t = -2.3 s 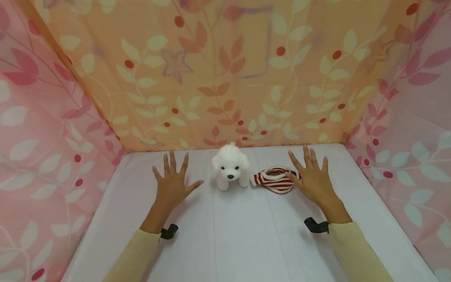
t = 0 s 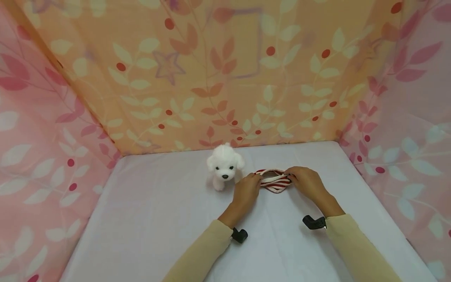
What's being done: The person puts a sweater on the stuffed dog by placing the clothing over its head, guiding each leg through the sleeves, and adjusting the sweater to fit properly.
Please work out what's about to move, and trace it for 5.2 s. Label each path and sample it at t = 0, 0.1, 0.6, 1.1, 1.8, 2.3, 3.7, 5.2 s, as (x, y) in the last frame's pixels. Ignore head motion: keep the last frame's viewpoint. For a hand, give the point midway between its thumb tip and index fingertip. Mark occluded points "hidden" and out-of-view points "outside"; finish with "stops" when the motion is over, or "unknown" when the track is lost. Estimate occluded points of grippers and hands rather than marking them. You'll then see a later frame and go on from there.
red and white striped sweater: (274, 181) (275, 181) (279, 174) (269, 162) (233, 151) (223, 154) stops
left hand: (262, 181) (262, 181) (267, 173) (255, 160) (216, 145) (206, 148) (204, 160) (206, 160)
right hand: (287, 176) (287, 175) (293, 164) (285, 152) (249, 137) (236, 141) (244, 157) (240, 158)

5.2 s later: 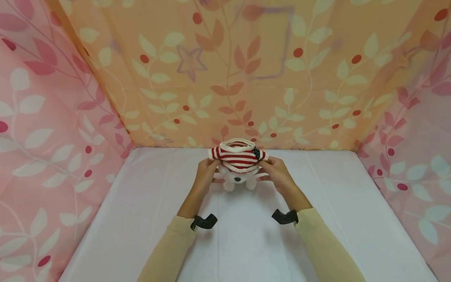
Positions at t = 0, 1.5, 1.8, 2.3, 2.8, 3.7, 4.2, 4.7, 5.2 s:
white stuffed dog: (239, 178) (239, 178) (239, 178) (239, 178) (239, 178) (239, 178) (239, 178) (239, 178) (239, 166)
red and white striped sweater: (238, 156) (238, 164) (239, 165) (239, 165) (240, 169) (240, 170) (240, 170) (242, 176) (242, 180)
left hand: (221, 159) (222, 167) (222, 167) (220, 172) (224, 178) (209, 167) (232, 155) (236, 163) (239, 167)
right hand: (255, 161) (256, 166) (256, 165) (256, 171) (255, 176) (272, 161) (246, 150) (247, 160) (246, 163)

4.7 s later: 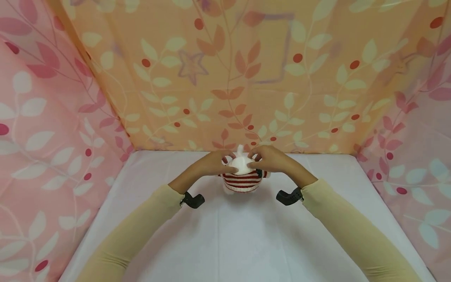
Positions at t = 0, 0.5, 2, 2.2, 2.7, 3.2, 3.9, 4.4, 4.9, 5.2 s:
red and white striped sweater: (242, 179) (242, 183) (242, 189) (243, 189) (242, 189) (243, 186) (242, 182) (242, 185) (242, 184) (243, 189)
left hand: (236, 166) (239, 170) (230, 173) (230, 173) (229, 175) (227, 173) (229, 178) (230, 178) (232, 175) (233, 179)
right hand: (247, 163) (246, 166) (253, 170) (255, 170) (254, 172) (256, 169) (254, 174) (252, 177) stops

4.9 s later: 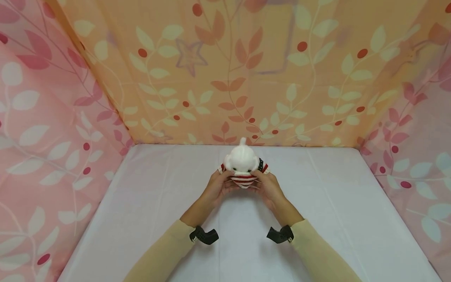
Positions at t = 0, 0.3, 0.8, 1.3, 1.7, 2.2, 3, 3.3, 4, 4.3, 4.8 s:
white stuffed dog: (243, 164) (243, 165) (241, 167) (240, 165) (239, 165) (239, 165) (238, 165) (239, 166) (251, 188) (252, 195) (252, 194)
red and white striped sweater: (243, 179) (244, 184) (245, 185) (248, 178) (249, 177) (254, 172) (251, 176) (251, 178) stops
left hand: (233, 170) (234, 174) (233, 174) (223, 169) (227, 172) (221, 170) (223, 165) (224, 174) (233, 192) (235, 198) (235, 192)
right hand: (251, 172) (251, 175) (252, 174) (262, 168) (259, 167) (259, 165) (258, 168) (253, 171) (264, 190) (266, 192) (268, 195)

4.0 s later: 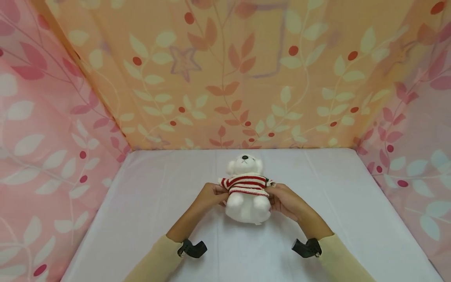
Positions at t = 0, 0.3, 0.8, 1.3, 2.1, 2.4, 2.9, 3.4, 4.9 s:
white stuffed dog: (247, 191) (249, 198) (249, 197) (246, 197) stops
red and white striped sweater: (247, 186) (248, 186) (249, 184) (247, 184) (239, 184) (238, 186) (239, 188) (238, 188) (235, 190)
left hand: (230, 195) (232, 201) (231, 195) (229, 193) (229, 189) (231, 191) (236, 197) (235, 195) (216, 191)
right hand: (260, 193) (263, 195) (265, 197) (277, 180) (234, 191) (235, 191) (241, 191) (240, 191) (243, 188)

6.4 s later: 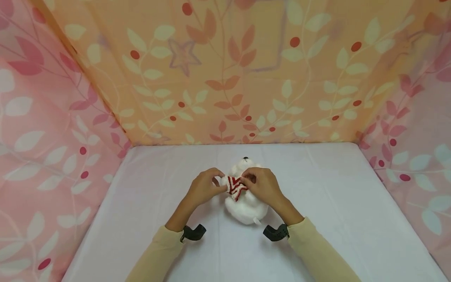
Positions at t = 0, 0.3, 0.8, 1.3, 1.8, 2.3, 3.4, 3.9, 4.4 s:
red and white striped sweater: (237, 187) (240, 187) (243, 185) (246, 185) (245, 185) (246, 184) (250, 186) (254, 184) (249, 187)
left hand: (225, 184) (226, 185) (225, 182) (232, 189) (234, 192) (238, 191) (242, 196) (251, 186) (250, 188)
right hand: (241, 181) (249, 181) (250, 179) (257, 181) (244, 197) (244, 191) (260, 183) (261, 182) (256, 187)

